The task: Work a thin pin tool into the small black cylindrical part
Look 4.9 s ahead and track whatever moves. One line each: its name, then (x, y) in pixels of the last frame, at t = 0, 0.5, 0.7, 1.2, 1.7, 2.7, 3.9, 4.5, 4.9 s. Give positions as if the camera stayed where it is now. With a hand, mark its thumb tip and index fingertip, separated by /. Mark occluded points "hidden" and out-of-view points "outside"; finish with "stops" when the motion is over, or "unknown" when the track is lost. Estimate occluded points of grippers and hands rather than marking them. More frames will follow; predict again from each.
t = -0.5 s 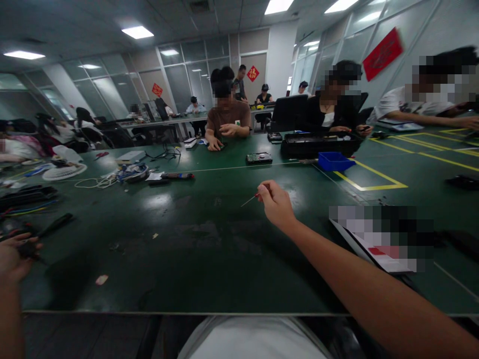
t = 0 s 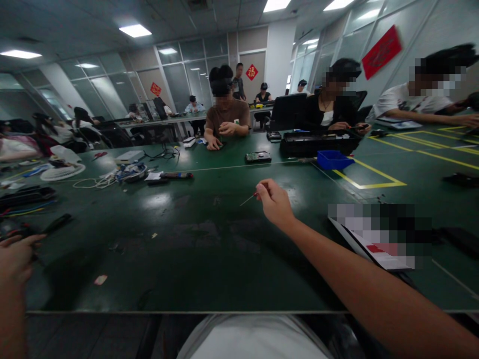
small black cylindrical part: hidden (89, 213) (155, 198) (224, 193) (230, 205) stops
right hand: (259, 185)/(256, 190) (251, 188)/(251, 192) (249, 191)/(250, 191) (245, 187)/(250, 190) (260, 185)/(259, 187) (258, 189)/(255, 196) (259, 190)/(256, 192) stops

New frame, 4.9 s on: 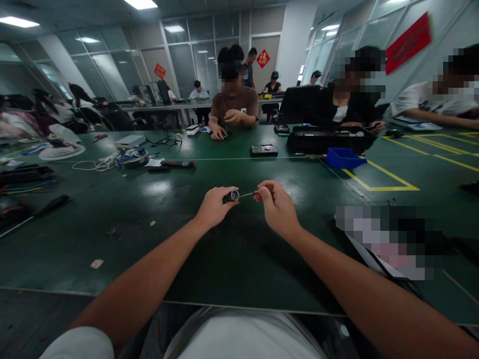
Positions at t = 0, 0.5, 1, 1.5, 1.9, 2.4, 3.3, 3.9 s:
small black cylindrical part: (232, 196) (233, 197) (235, 200) (232, 197) (234, 197) (235, 200) (242, 204) (241, 207)
left hand: (236, 203)/(239, 190) (238, 204)/(240, 190) (239, 207)/(242, 194) (237, 203)/(240, 190) (239, 204)/(242, 191) (239, 207)/(243, 194) (250, 206)/(249, 206) (247, 211)/(245, 209)
right hand: (262, 187)/(258, 188) (256, 188)/(256, 191) (262, 186)/(257, 188) (264, 182)/(261, 185) (272, 177)/(268, 185) (268, 183)/(263, 187) (262, 183)/(262, 182) (263, 182)/(261, 184)

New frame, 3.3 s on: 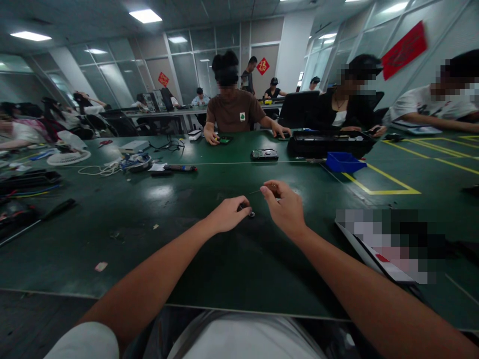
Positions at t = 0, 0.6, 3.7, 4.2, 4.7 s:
thin pin tool with red handle: (260, 191) (259, 194) (256, 202) stops
small black cylindrical part: (243, 207) (243, 210) hidden hidden (113, 193)
right hand: (262, 187)/(263, 186) (264, 186)/(262, 188) (255, 194)/(257, 202) stops

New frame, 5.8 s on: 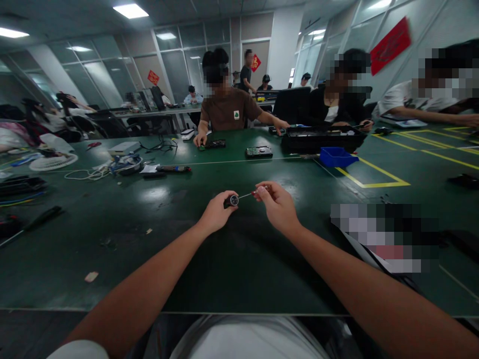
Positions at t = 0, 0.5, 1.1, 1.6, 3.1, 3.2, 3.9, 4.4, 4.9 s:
small black cylindrical part: (231, 200) (233, 200) (233, 201) (235, 202) (236, 204) (235, 204) (233, 201) (232, 202) (238, 216)
left hand: (235, 207)/(238, 197) (237, 207)/(240, 195) (237, 208)/(240, 195) (240, 208)/(243, 196) (238, 210)/(243, 198) (238, 210)/(243, 198) (238, 208)/(239, 197) (236, 208)/(239, 200) (244, 221)/(244, 217)
right hand: (259, 187)/(256, 188) (260, 186)/(257, 188) (258, 188)/(256, 192) (268, 178)/(265, 186) (261, 187)/(258, 190) (261, 187)/(258, 190) (263, 185)/(261, 189) (262, 186)/(260, 189) (259, 188)/(256, 191)

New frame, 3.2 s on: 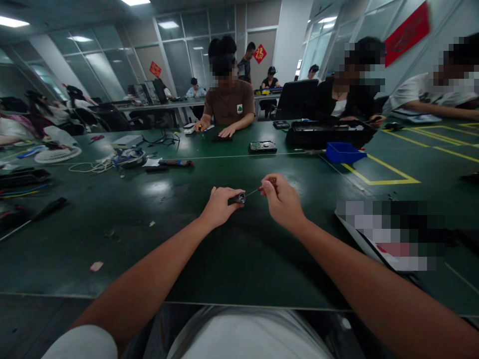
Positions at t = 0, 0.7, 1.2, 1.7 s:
small black cylindrical part: (238, 198) (236, 196) (234, 197) (241, 211)
left hand: (241, 205)/(246, 193) (240, 202)/(242, 192) (239, 202)/(241, 195) (247, 216)/(246, 212)

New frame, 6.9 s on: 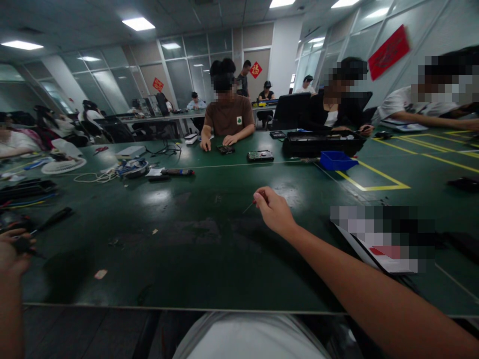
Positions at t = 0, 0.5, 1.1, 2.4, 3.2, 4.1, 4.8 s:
small black cylindrical part: hidden hidden (188, 198) (232, 205) stops
right hand: (255, 194)/(254, 198) (256, 194)/(253, 198) (257, 193)/(255, 197) (258, 191)/(257, 194) (259, 191)/(253, 199) (261, 187)/(258, 191) (262, 186)/(260, 191)

